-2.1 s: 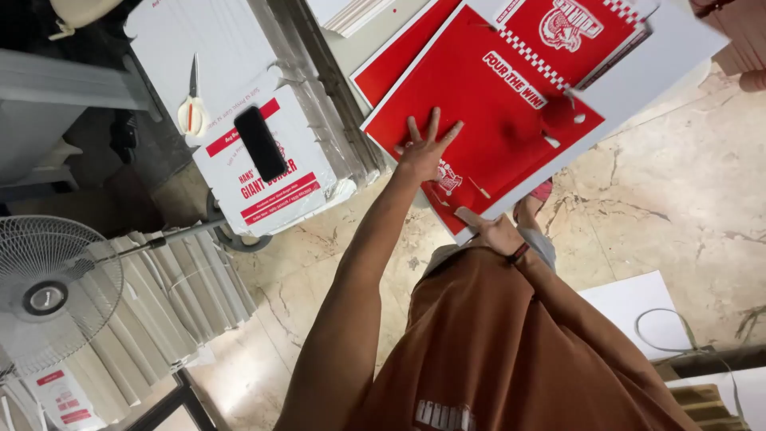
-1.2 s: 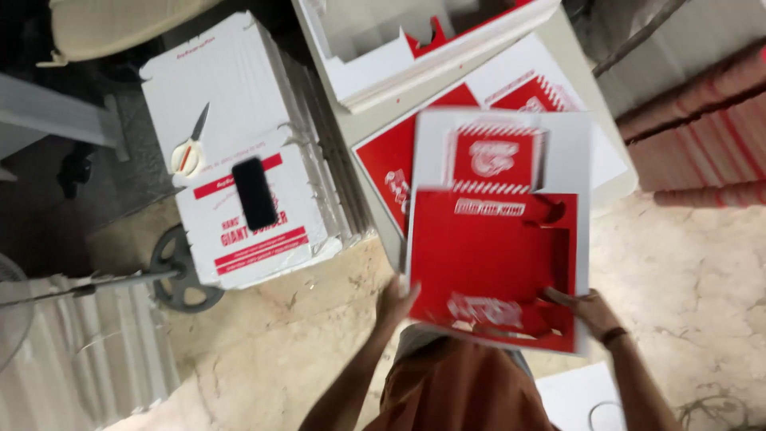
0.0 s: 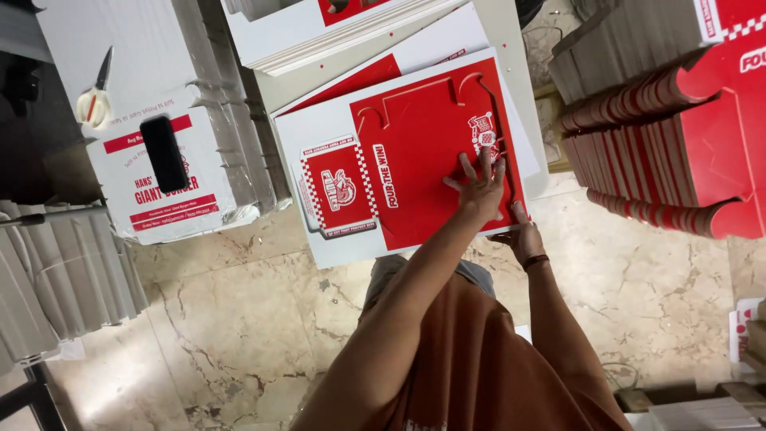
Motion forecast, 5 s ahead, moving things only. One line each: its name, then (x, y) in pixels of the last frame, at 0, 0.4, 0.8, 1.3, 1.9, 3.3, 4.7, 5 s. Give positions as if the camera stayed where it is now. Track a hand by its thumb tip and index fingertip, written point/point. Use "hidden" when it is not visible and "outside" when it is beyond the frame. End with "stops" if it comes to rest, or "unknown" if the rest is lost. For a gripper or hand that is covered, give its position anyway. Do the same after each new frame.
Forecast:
bunch of red and white printed box sheets: (401, 162) (403, 156) (405, 154) (403, 144) (411, 152) (406, 159) (416, 159) (415, 164)
left hand: (497, 217)/(501, 161) (496, 193)/(499, 160) (480, 202)/(492, 160) (481, 195)/(490, 164) (413, 225)/(411, 172) (410, 222)/(403, 176) (315, 229)/(322, 226) (315, 222)/(315, 222)
right hand: (514, 197)/(500, 209) (504, 193)/(508, 226) (501, 190)/(505, 211) (498, 198)/(500, 218) (414, 213)/(420, 230) (426, 212)/(435, 231) (498, 127)/(526, 120) (511, 123)/(525, 115)

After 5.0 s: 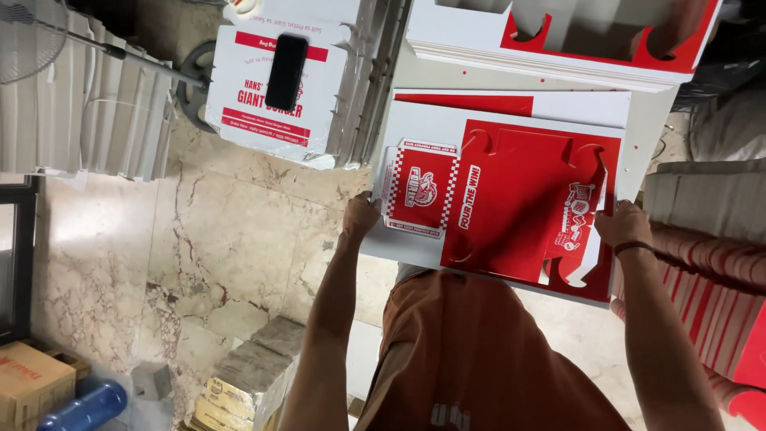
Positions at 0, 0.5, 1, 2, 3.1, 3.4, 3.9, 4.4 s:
red and white cardboard offcut frames: (493, 200) (501, 191) (514, 200) (533, 105) outside outside outside outside
left hand: (378, 200)/(376, 199) (357, 135)/(362, 140) (336, 121)/(331, 137) (360, 24)/(361, 25) (436, 47)/outside (435, 40)/outside (457, 43)/outside (404, 195)/(381, 167)
right hand: (599, 214)/(613, 214) (646, 170)/(668, 181) (687, 169)/(726, 201) (746, 83)/outside (633, 92)/(664, 64) (646, 89)/(662, 66) (652, 117)/(712, 58) (554, 207)/(594, 189)

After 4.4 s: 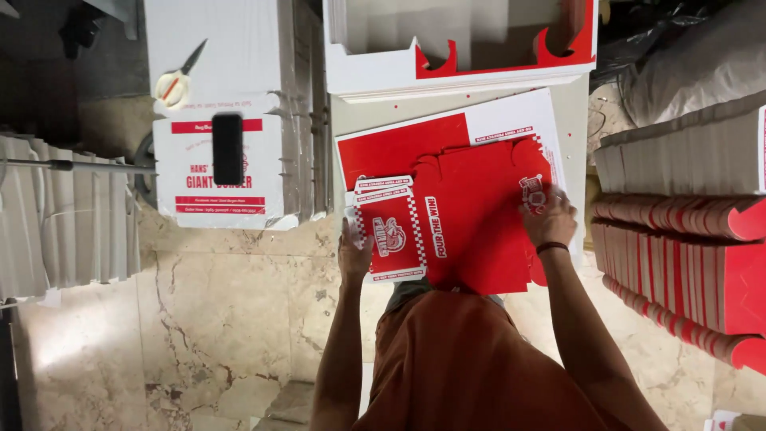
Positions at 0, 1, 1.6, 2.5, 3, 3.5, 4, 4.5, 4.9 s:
bunch of red and white printed box sheets: (452, 221) (413, 224) (538, 261) outside outside (757, 252) stops
bunch of red and white printed box sheets: (437, 134) (437, 134) (437, 134) (437, 134) (437, 134) (437, 134) (478, 171) (454, 203) (444, 192)
left hand: (375, 239)/(346, 218) (330, 205)/(332, 195) (415, 179)/(420, 152) outside outside (654, 143)/(683, 87) (383, 256)/(381, 251) (349, 263)/(346, 253) (377, 249)/(352, 225)
right hand: (520, 211)/(552, 185) (500, 266)/(505, 250) (635, 330)/(651, 309) outside outside unknown

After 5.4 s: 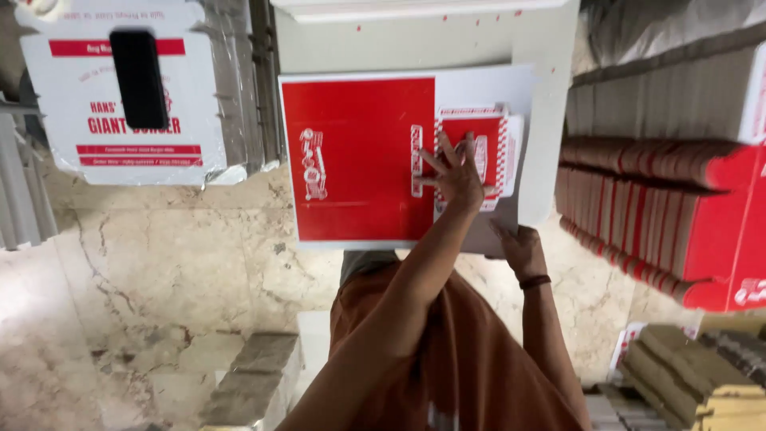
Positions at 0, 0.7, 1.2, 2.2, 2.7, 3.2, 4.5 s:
bunch of red and white printed box sheets: (407, 162) (409, 160) (410, 153) (428, 164) (443, 157) (438, 160) (393, 192)
left hand: (487, 192)/(473, 137) (460, 180)/(485, 144) (420, 213)/(461, 181) (392, 213)/(426, 187) (375, 245)/(415, 203) (364, 212)/(403, 200) (383, 300)/(389, 284)
right hand: (485, 220)/(495, 244) (486, 100)/(508, 122) (518, 235)/(501, 243) (451, 228)/(446, 236) (392, 242)/(396, 247) (394, 244)/(402, 240) (481, 211)/(510, 213)

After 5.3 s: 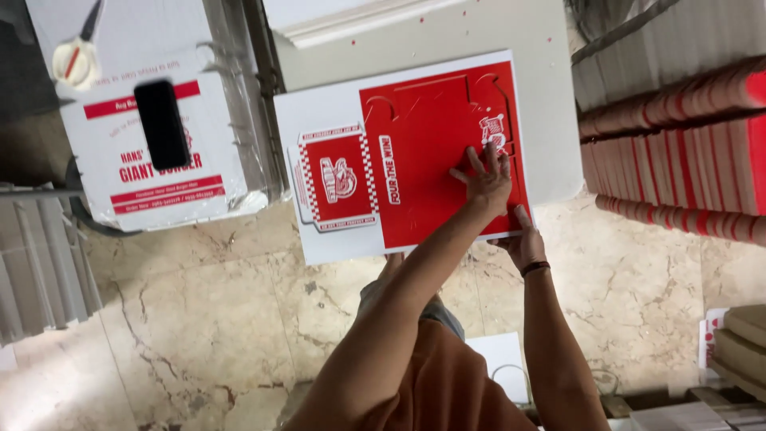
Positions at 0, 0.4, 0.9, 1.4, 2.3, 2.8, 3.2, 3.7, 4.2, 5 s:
bunch of red and white printed box sheets: (401, 162) (406, 166) (399, 163) (407, 159) (420, 154) (438, 167) (433, 170) (429, 172) (416, 166) (439, 152)
red and white cardboard offcut frames: hidden hidden hidden hidden hidden hidden hidden hidden (415, 164) (425, 141)
left hand: (502, 216)/(505, 160) (503, 198)/(507, 147) (501, 191)/(507, 142) (484, 200)/(506, 158) (417, 217)/(432, 166) (428, 229)/(440, 170) (428, 212)/(428, 178) (384, 278)/(385, 230) (333, 221)/(319, 220) (266, 189)/(264, 188)
right hand: (520, 202)/(506, 212) (521, 192)/(514, 224) (512, 196)/(519, 233) (511, 190)/(509, 217) (447, 222)/(438, 231) (428, 223)/(427, 242) (433, 214)/(429, 232) (443, 239)/(441, 266) (518, 130)/(539, 123) (552, 54)/(562, 56)

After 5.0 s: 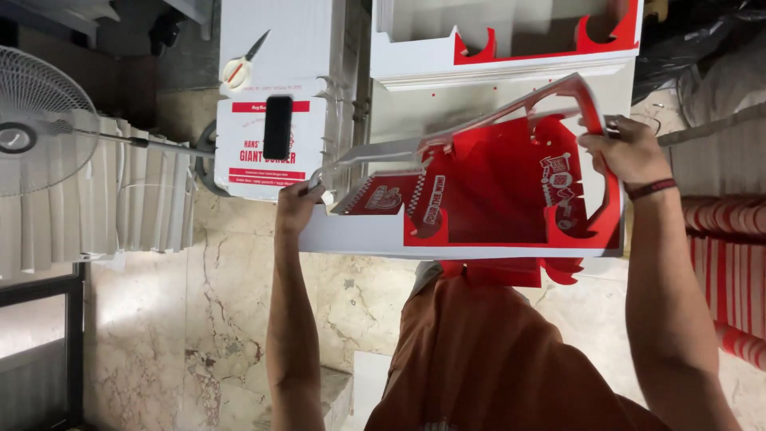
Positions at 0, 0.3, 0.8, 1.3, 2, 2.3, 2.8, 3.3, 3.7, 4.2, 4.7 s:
bunch of red and white printed box sheets: (479, 198) (471, 207) (473, 216) (473, 216) (473, 216) (473, 216) (473, 216) (473, 216) (473, 216) (460, 216) (475, 214)
red and white cardboard offcut frames: (464, 186) (467, 205) (460, 193) (468, 192) outside outside outside outside (507, 33) stops
left hand: (328, 191)/(327, 190) (349, 219)/(347, 219) (315, 180)/(311, 168) (308, 168)/(312, 174) outside outside (392, 78)/(412, 28) (400, 76)/(413, 22) (390, 198)/(358, 179) (372, 204)/(361, 183) (346, 205)/(341, 184)
right hand: (581, 144)/(589, 147) (573, 187)/(579, 185) (583, 144)/(590, 144) (619, 141)/(632, 152) outside outside (607, 68)/(615, 58) (608, 73)/(614, 30) (555, 212)/(592, 193) (542, 214)/(560, 214) (571, 237)/(595, 224)

